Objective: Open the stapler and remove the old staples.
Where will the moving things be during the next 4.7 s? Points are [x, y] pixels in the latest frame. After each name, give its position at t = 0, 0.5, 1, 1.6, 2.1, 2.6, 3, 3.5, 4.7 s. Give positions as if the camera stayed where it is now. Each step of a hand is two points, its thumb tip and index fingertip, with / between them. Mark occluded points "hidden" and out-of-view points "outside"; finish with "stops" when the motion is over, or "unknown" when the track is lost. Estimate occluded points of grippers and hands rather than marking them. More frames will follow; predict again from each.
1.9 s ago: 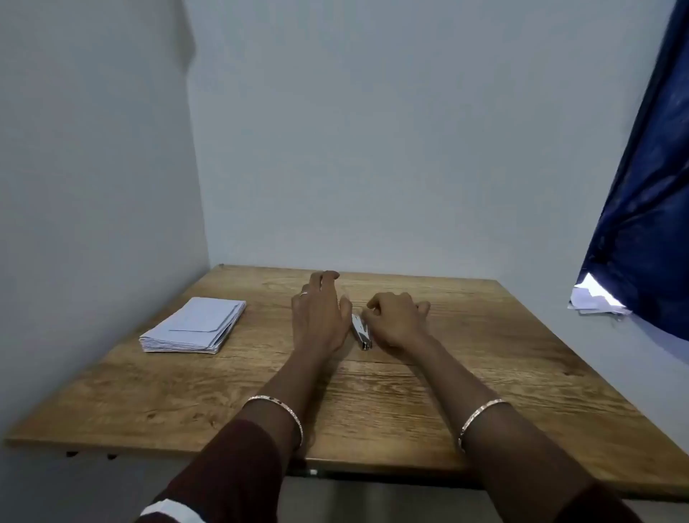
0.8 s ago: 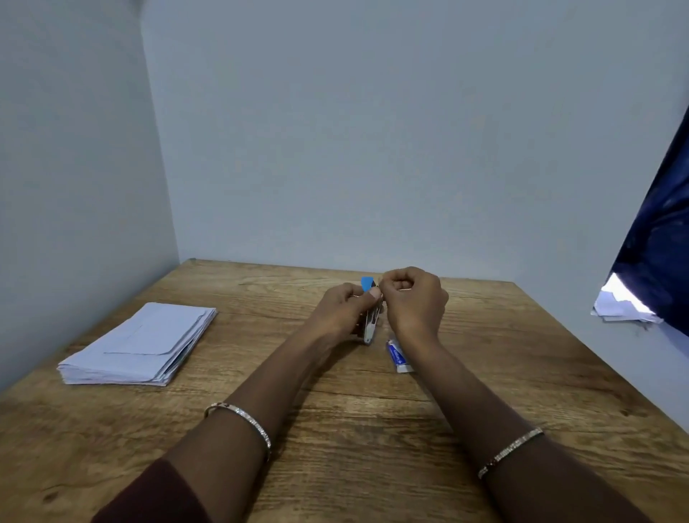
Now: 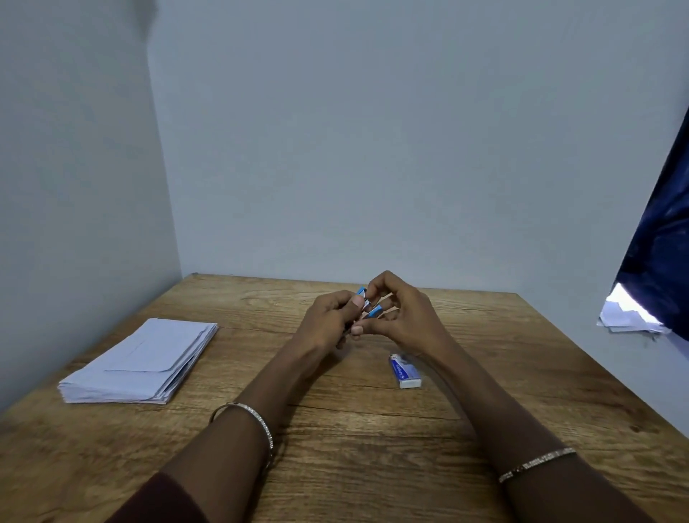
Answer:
metal stapler with blue tips: [362, 313] [355, 303] [362, 294] [351, 295] [356, 295] [365, 312] [355, 328] [350, 334] [351, 327]
left hand: [360, 294]/[370, 316] [347, 289]/[364, 274] [353, 278]/[365, 261] [335, 275]/[349, 258] [309, 262]/[339, 271] [366, 291]/[398, 311] [361, 297]/[374, 319] [354, 301]/[369, 327] [353, 291]/[365, 315]
right hand: [352, 330]/[368, 300] [353, 289]/[356, 291] [366, 276]/[364, 289] [362, 276]/[364, 284] [398, 275]/[396, 268] [397, 272]/[390, 256] [375, 287]/[370, 277] [367, 299]/[361, 294] [356, 293]/[371, 288]

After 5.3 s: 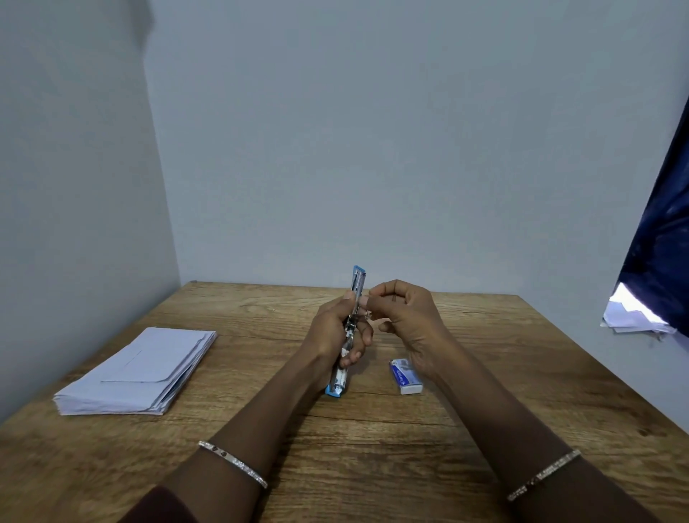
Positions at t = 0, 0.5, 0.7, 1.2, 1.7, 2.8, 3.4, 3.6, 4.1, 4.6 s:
metal stapler with blue tips: [349, 331] [341, 328] [340, 329] [343, 335] [340, 336] [331, 328] [326, 325] stops
left hand: [349, 293]/[368, 313] [344, 289]/[360, 306] [344, 289]/[359, 306] [353, 297]/[363, 318] [353, 297]/[358, 317] [351, 304]/[341, 322] [346, 296]/[341, 312] [342, 293]/[338, 312] [329, 280]/[341, 291] [326, 282]/[342, 296]
right hand: [359, 302]/[369, 298] [352, 314]/[348, 307] [354, 311]/[348, 310] [355, 322]/[355, 325] [358, 325]/[356, 325] [356, 337]/[340, 338] [336, 346]/[326, 335] [334, 342]/[328, 334] [330, 328]/[335, 312] [329, 323]/[322, 308]

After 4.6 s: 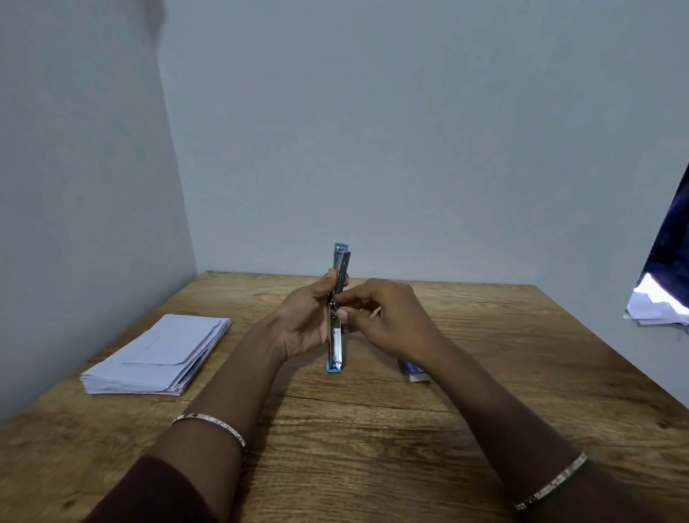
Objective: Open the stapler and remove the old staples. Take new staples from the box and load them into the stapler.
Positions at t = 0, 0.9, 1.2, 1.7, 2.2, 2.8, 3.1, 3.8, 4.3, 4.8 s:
metal stapler with blue tips: [336, 308] [341, 313] [347, 317] [347, 316] [339, 309] [314, 303] [322, 310] [336, 328] [344, 342] [353, 343]
small blue and white staple box: [415, 371] [415, 371] [415, 371] [415, 371] [415, 371] [415, 371] [415, 371] [415, 371] [415, 360] [399, 308]
tiny clump of staples: hidden hidden hidden hidden [357, 374] [354, 375] [378, 367] [432, 348] stops
left hand: [339, 271]/[354, 285] [344, 274]/[364, 290] [350, 276]/[370, 299] [349, 277]/[377, 296] [340, 272]/[354, 283] [310, 265]/[331, 278] [324, 271]/[340, 290] [369, 298]/[354, 306] [379, 314]/[387, 308] [393, 302]/[393, 299]
right hand: [342, 311]/[335, 297] [349, 314]/[341, 304] [349, 320]/[351, 309] [365, 292]/[357, 298] [370, 322]/[366, 313] [351, 373]/[350, 363] [364, 342]/[373, 342] [435, 327]/[437, 325] [418, 374]/[405, 336] [398, 329]/[405, 296]

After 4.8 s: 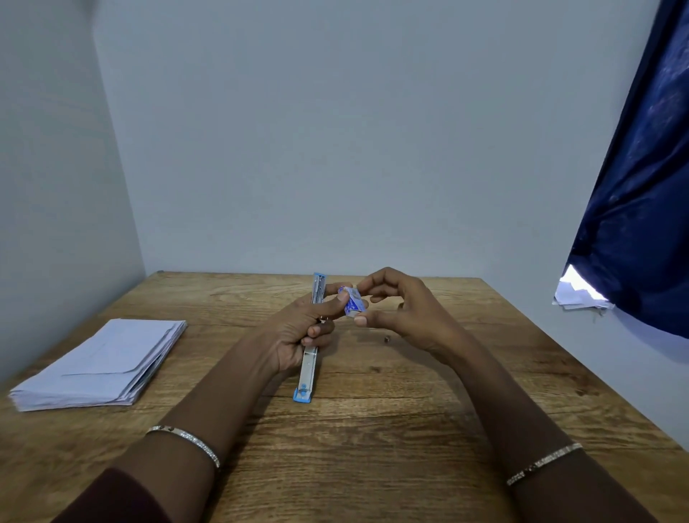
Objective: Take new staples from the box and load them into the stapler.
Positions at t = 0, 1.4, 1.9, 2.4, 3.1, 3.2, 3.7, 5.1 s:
small blue and white staple box: [352, 301] [337, 286] [341, 292] [347, 302] [344, 301] [345, 301] [346, 304] [334, 300]
left hand: [350, 297]/[350, 294] [331, 283]/[323, 282] [336, 290]/[327, 287] [343, 297]/[333, 297] [340, 298]/[331, 296] [341, 298]/[331, 296] [340, 300]/[330, 298] [330, 294]/[327, 303]
right hand: [355, 322]/[361, 291] [354, 312]/[365, 296] [366, 300]/[369, 302] [370, 306]/[366, 311] [367, 318]/[362, 313] [364, 317]/[360, 311] [365, 322]/[361, 322] [384, 292]/[383, 289]

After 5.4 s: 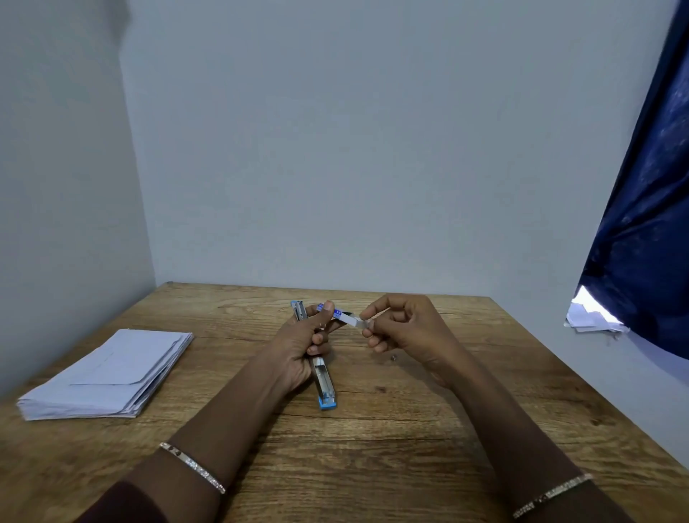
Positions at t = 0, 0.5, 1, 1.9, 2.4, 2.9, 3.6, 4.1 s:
metal stapler with blue tips: [315, 355] [320, 354] [320, 356] [323, 359] [340, 370] [340, 368] [333, 362] [329, 362]
small blue and white staple box: [339, 315] [345, 312] [357, 314] [371, 359] stops
short strip of staples: [367, 325] [366, 322] [380, 311] [383, 339] [353, 324] [364, 313] [360, 318] [360, 324]
left hand: [335, 307]/[327, 314] [344, 305]/[341, 297] [349, 315]/[347, 309] [318, 293]/[347, 319] [347, 311]/[363, 328] [359, 312]/[358, 323] [360, 316]/[361, 324] [360, 320]/[357, 329]
right hand: [373, 327]/[363, 322] [371, 323]/[364, 315] [380, 313]/[379, 303] [387, 338]/[379, 338] [354, 327]/[353, 319] [368, 313]/[371, 311] [365, 317]/[362, 314] [361, 324]/[355, 313]

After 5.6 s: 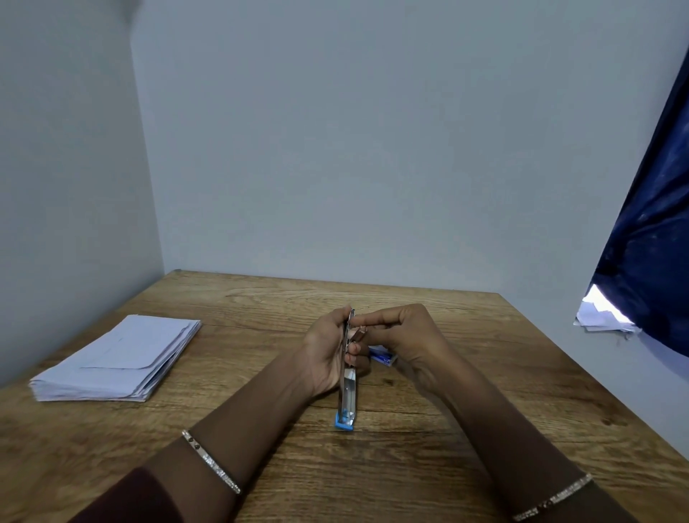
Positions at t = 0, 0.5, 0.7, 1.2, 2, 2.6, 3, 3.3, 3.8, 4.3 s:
metal stapler with blue tips: [349, 368] [347, 360] [347, 360] [339, 362] [340, 361] [336, 338] [337, 314] [351, 308] [352, 300] [354, 298]
left hand: [353, 307]/[366, 329] [350, 303]/[357, 321] [354, 304]/[357, 323] [342, 304]/[369, 321] [346, 296]/[371, 325] [320, 286]/[342, 286] [339, 293]/[354, 281] [345, 276]/[374, 279] [379, 287]/[380, 284] [368, 296]/[380, 297]
right hand: [356, 344]/[353, 326] [362, 294]/[363, 329] [365, 297]/[359, 325] [375, 299]/[352, 307] [366, 315]/[367, 306] [346, 347]/[334, 310] [337, 324]/[340, 310] [351, 307]/[352, 291] [343, 314]/[339, 304] [353, 305]/[343, 295]

